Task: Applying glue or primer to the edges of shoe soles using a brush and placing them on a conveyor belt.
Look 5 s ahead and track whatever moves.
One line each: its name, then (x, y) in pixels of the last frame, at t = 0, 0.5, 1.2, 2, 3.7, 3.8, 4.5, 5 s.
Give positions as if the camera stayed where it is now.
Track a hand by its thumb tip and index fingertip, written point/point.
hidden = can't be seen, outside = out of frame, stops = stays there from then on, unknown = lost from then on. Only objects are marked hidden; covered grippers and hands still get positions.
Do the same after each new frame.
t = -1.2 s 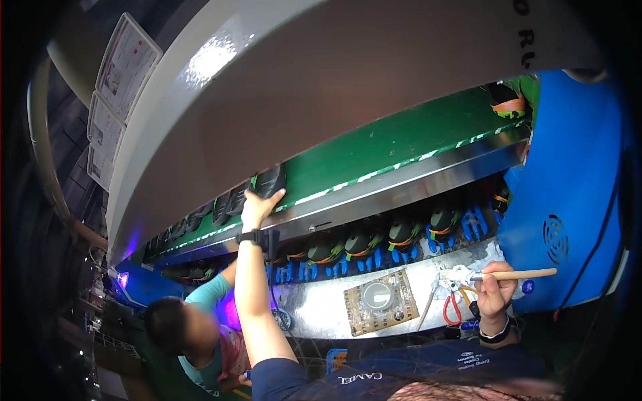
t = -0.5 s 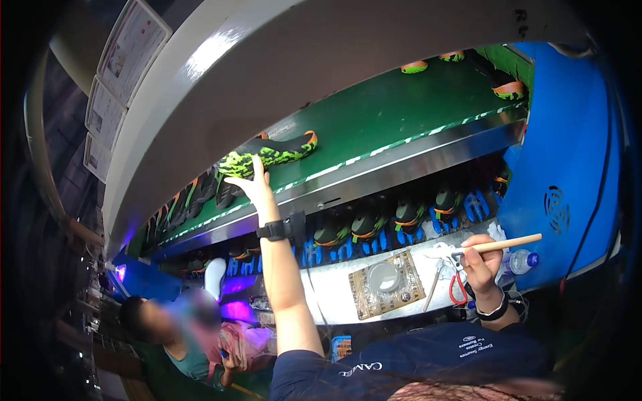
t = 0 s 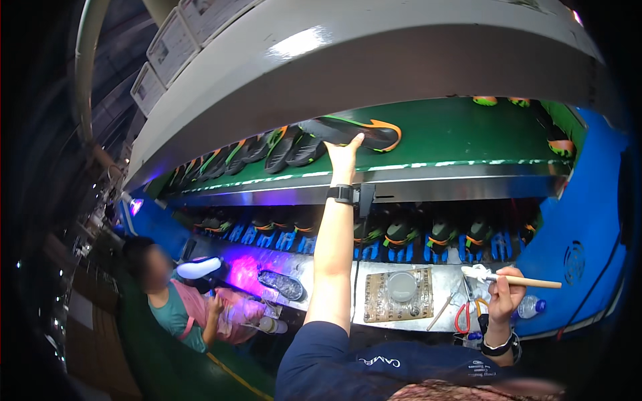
wooden-handled glue brush: (512, 280) (440, 268) (440, 265) (441, 267) (449, 246) (451, 238) (454, 271) (504, 267)
black sole with orange and green trim: (349, 133) (324, 257) (344, 268) (360, 230) (390, 242) (391, 246) (397, 237) (410, 208)
left hand: (360, 138)/(332, 123) (303, 245)/(348, 246) (333, 281)/(335, 266) (374, 268)/(363, 237) (391, 260)/(386, 230) (391, 265)/(387, 234) (399, 257)/(392, 224) (401, 220)/(396, 190)
right hand: (500, 277)/(501, 272) (427, 274)/(428, 273) (425, 272)/(425, 271) (419, 281)/(417, 277) (423, 252)/(426, 250) (423, 242)/(427, 242) (426, 268)/(428, 265) (482, 267)/(484, 263)

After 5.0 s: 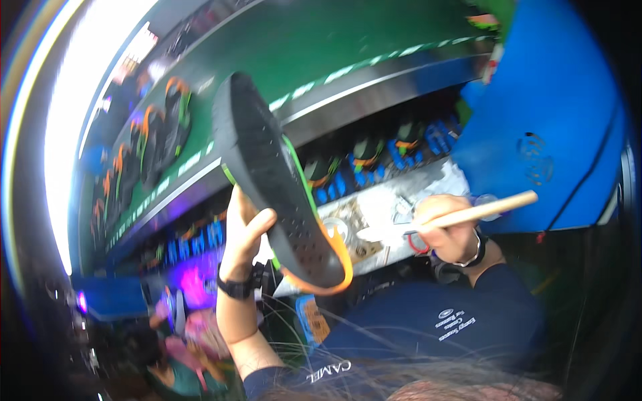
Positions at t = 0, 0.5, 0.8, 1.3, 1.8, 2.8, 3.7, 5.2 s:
wooden-handled glue brush: (451, 218) (551, 253) (519, 232) (442, 276) (383, 318) (328, 244) (360, 245) (323, 271)
black sole with orange and green trim: (279, 188) (461, 9) (461, 9) (461, 9) hidden hidden hidden hidden
black sole with orange and green trim: (175, 122) (175, 122) (175, 122) (175, 115) (193, 173) (289, 294) (282, 299) (297, 308)
left hand: (273, 213)/(256, 165) (381, 29)/(363, 26) (210, 129)/(168, 139) (161, 146)/(152, 152) (168, 257)/(170, 246) (259, 291)/(289, 297) (263, 292)/(287, 285) (272, 304)/(283, 283)
right hand: (419, 225)/(420, 220) (543, 254)/(543, 241) (508, 231)/(506, 218) (428, 277)/(430, 265) (371, 309)/(372, 303) (312, 241)/(309, 231) (340, 248)/(341, 244) (304, 274)/(304, 272)

